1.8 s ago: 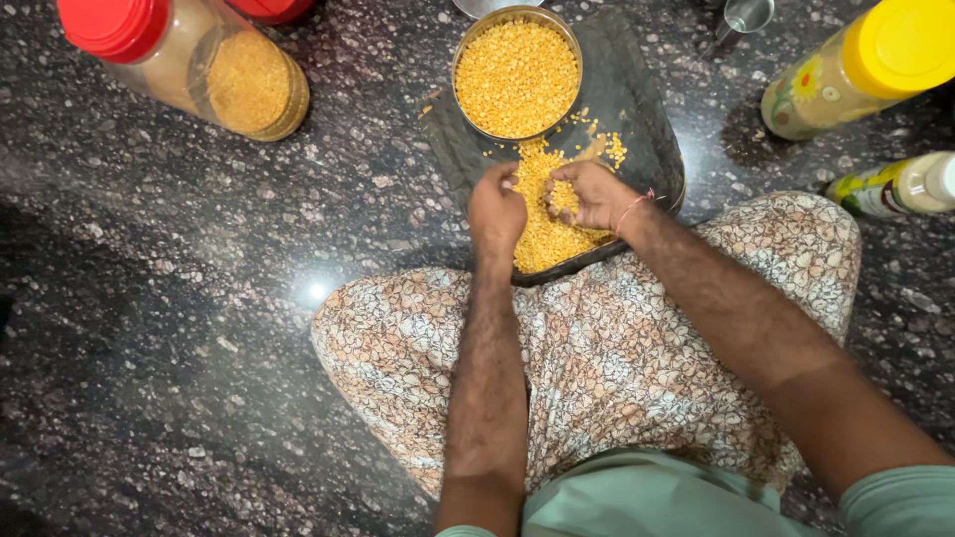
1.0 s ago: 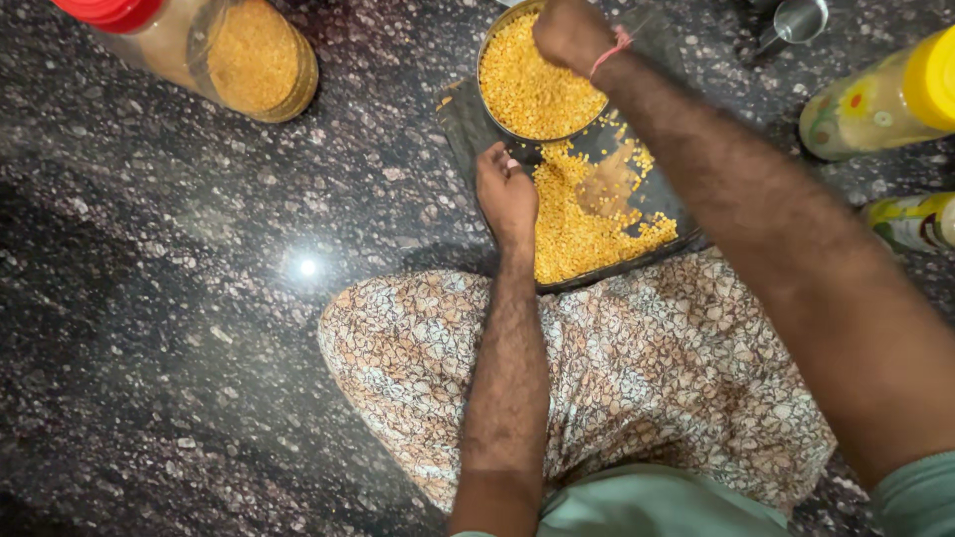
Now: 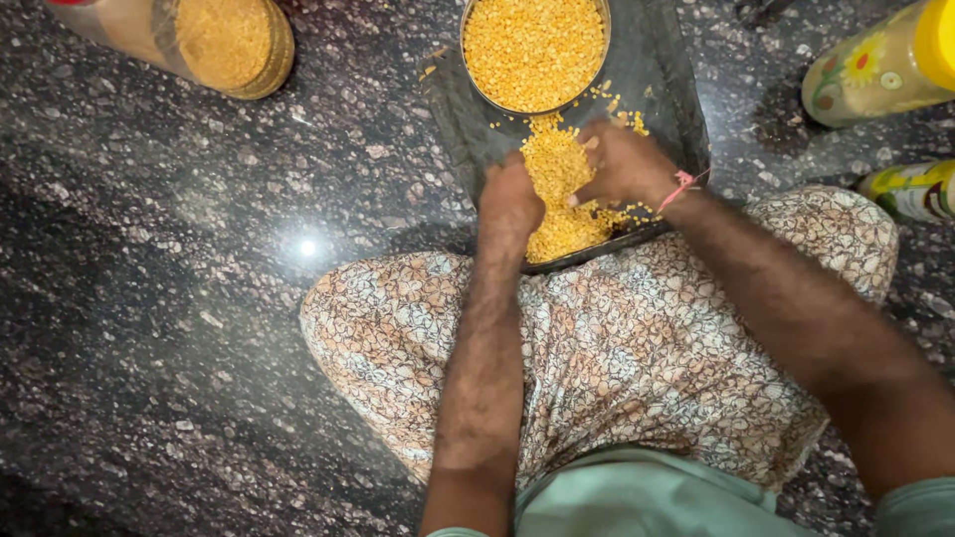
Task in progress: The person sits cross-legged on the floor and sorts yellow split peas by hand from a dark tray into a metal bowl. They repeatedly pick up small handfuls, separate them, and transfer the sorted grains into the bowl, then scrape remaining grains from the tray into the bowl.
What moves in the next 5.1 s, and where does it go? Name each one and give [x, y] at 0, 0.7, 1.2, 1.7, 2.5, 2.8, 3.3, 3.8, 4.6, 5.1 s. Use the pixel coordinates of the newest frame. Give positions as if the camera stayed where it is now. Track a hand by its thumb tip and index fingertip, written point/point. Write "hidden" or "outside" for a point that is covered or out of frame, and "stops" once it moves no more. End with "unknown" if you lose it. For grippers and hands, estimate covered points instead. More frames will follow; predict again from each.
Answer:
loose yellow split peas: [561, 191] [561, 190] [561, 133] [565, 198] [552, 178] [559, 185] [576, 157] [559, 204] [559, 204] [561, 211]
left hand: [527, 194]/[516, 159] [548, 179]/[550, 162] [507, 169]/[503, 142] [514, 170]/[507, 144] [553, 187]/[532, 171] [538, 175]/[540, 155] [510, 163]/[509, 137] [509, 151]/[489, 116] [515, 155]/[492, 108] [551, 163]/[525, 130]
right hand: [575, 208]/[587, 144] [567, 179]/[545, 169] [555, 103]/[546, 117] unknown

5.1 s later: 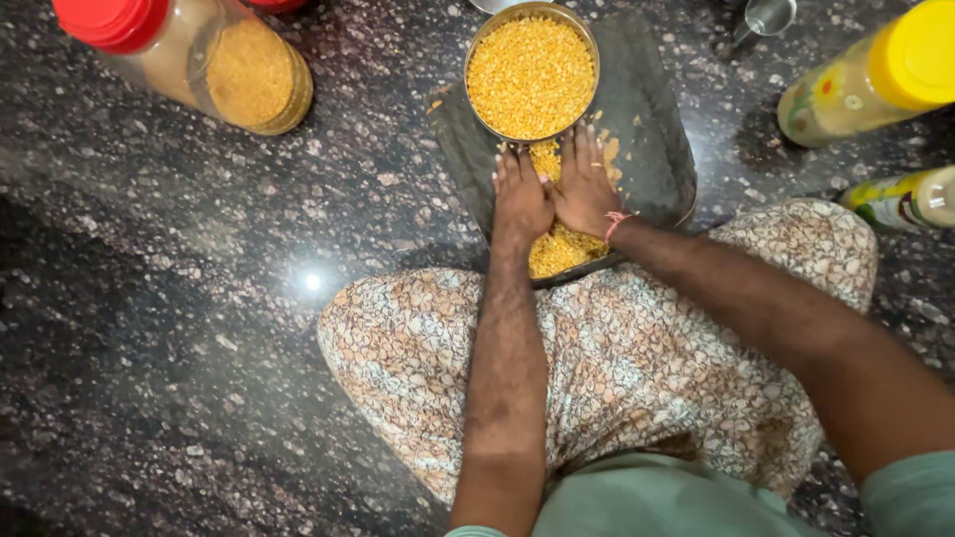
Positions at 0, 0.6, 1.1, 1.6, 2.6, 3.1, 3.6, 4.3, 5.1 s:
loose yellow split peas: [555, 227] [547, 221] [542, 208] [565, 199] [552, 227] [552, 227] [552, 227] [540, 211] [535, 200]
left hand: [544, 183]/[519, 153] [504, 215]/[506, 188] [526, 217]/[518, 198] [511, 176]/[515, 170] [506, 162]/[504, 153] [506, 162]/[505, 153] [502, 176]/[494, 159] [515, 218]/[508, 192] [521, 211]/[510, 185]
right hand: [550, 181]/[575, 132] [565, 245]/[560, 171] [547, 230]/[534, 195] [551, 177]/[548, 190] [531, 81]/[531, 96] [541, 25]/[523, 26] [489, 116]/[490, 77] [549, 261]/[567, 213] [533, 231]/[529, 173]

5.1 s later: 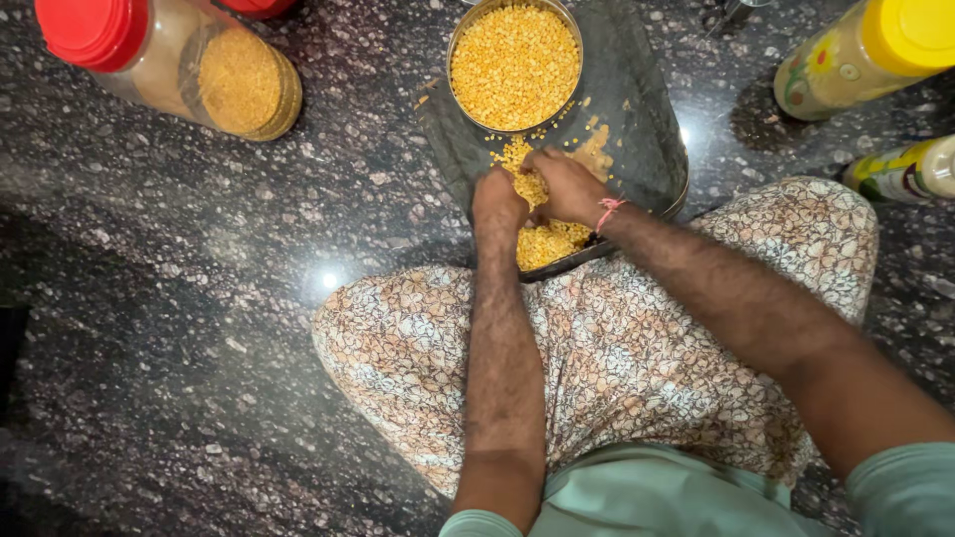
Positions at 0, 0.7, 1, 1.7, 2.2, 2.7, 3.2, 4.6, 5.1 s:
loose yellow split peas: [533, 194] [555, 187] [562, 168] [550, 223] [550, 223] [550, 223] [528, 209] [535, 221] [535, 221]
left hand: [520, 205]/[507, 180] [513, 179]/[521, 153] [492, 169]/[493, 160] [498, 167]/[497, 161] [499, 176]/[497, 163] [496, 180]/[494, 166] [509, 209]/[510, 183] [495, 172]/[491, 171] [500, 174]/[496, 170]
right hand: [531, 224]/[525, 167] [545, 160]/[535, 176] [548, 145]/[544, 157] [518, 92]/[508, 96] [549, 11]/[541, 7] [493, 123]/[491, 86] [538, 249]/[541, 182] [511, 63]/[508, 82] [452, 83]/[457, 72]

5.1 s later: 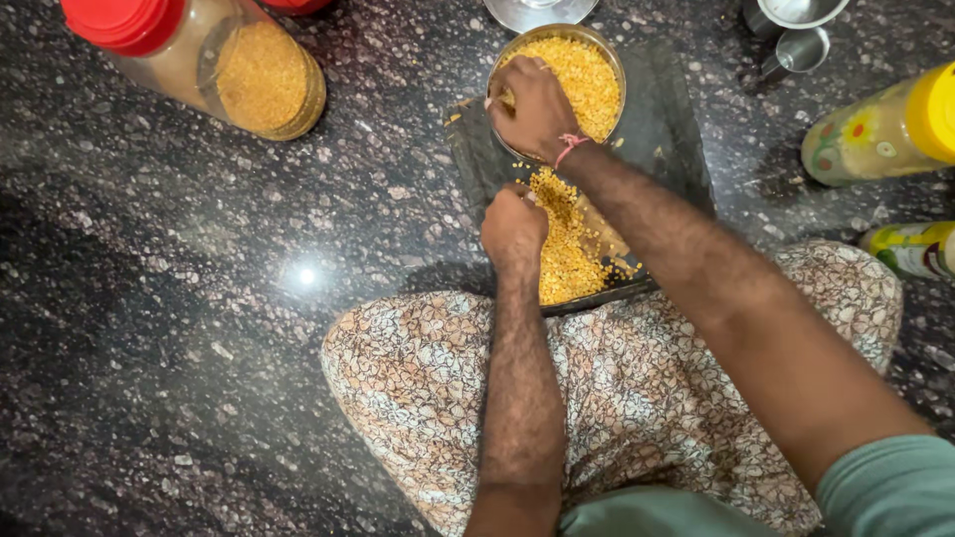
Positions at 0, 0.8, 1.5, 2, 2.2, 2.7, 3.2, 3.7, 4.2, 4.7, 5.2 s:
loose yellow split peas: [567, 257] [567, 257] [567, 257] [547, 279] [559, 268] [554, 253] [576, 245] [603, 218] [566, 271] stops
left hand: [533, 199]/[527, 194] [532, 200]/[526, 199] [530, 213]/[523, 183] [517, 243]/[530, 226] [510, 243]/[515, 226] [533, 253]/[525, 239] [530, 232]/[542, 205] [526, 216]/[522, 201] [539, 212]/[526, 198] [536, 213]/[523, 201] [528, 212]/[520, 209]
right hand: [498, 102]/[503, 92] [562, 123]/[557, 121] [604, 179]/[604, 164] [559, 257]/[545, 234] [579, 274]/[574, 211] [555, 274]/[543, 236] [563, 209]/[555, 223] [582, 196]/[581, 211] [562, 55]/[569, 57] [526, 150]/[519, 117] [538, 149]/[539, 105]

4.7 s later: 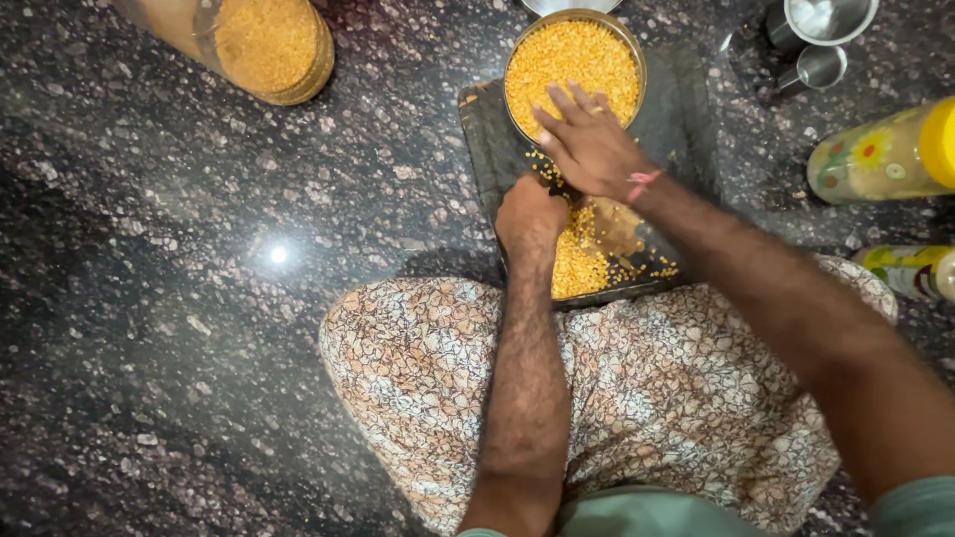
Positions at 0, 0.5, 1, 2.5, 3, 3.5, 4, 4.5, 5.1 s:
loose yellow split peas: [577, 261] [577, 261] [567, 253] [590, 239] [607, 221] [575, 262] stops
left hand: [554, 200]/[540, 188] [543, 199]/[535, 196] [543, 238]/[533, 214] [565, 217]/[573, 200] [539, 195]/[539, 187] [540, 197]/[538, 187] [545, 193]/[540, 183] [545, 198]/[537, 188] [540, 201]/[531, 191]
right hand: [549, 135]/[542, 102] [562, 136]/[563, 91] [573, 255]/[598, 267] [580, 220]/[562, 211] [585, 192]/[582, 203] [573, 52]/[566, 52] [526, 73]/[528, 52] [609, 89]/[598, 74] [565, 59]/[570, 31]

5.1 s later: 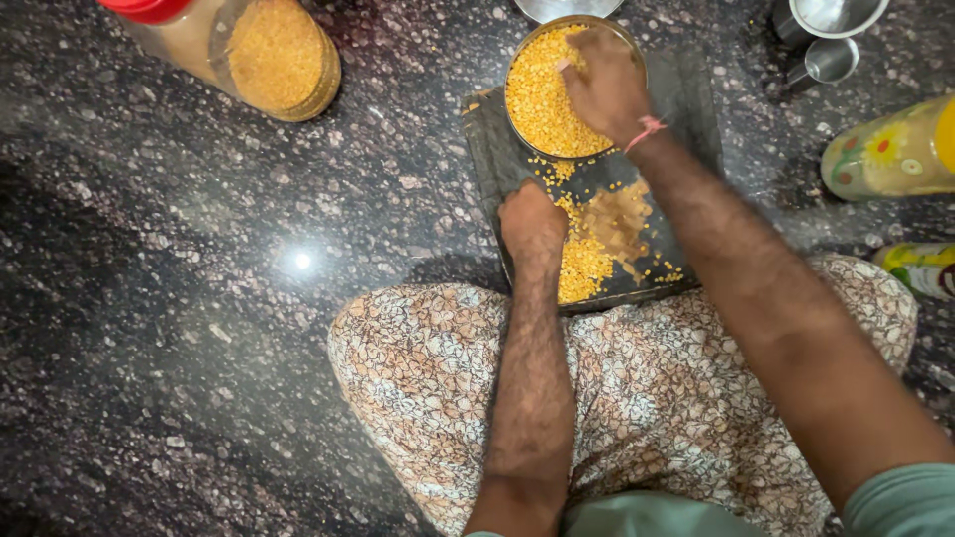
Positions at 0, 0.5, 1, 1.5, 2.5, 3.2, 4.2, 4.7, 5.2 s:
loose yellow split peas: [582, 264] [582, 264] [569, 257] [564, 260] [586, 231] [600, 206] [562, 267] [546, 258] [550, 270]
left hand: [547, 208]/[538, 199] [531, 211]/[535, 204] [540, 236]/[544, 221] [541, 240]/[526, 223] [572, 225]/[576, 207] [533, 216]/[528, 199] [532, 218]/[525, 214] [530, 226]/[529, 223] [537, 232]/[525, 230]
right hand: [570, 71]/[574, 45] [617, 229]/[626, 205] [565, 274]/[579, 213] [571, 279]/[551, 225] [576, 200]/[560, 213] [584, 189]/[588, 201] [586, 139]/[593, 139] [543, 277]/[540, 284] [550, 237]/[536, 205]

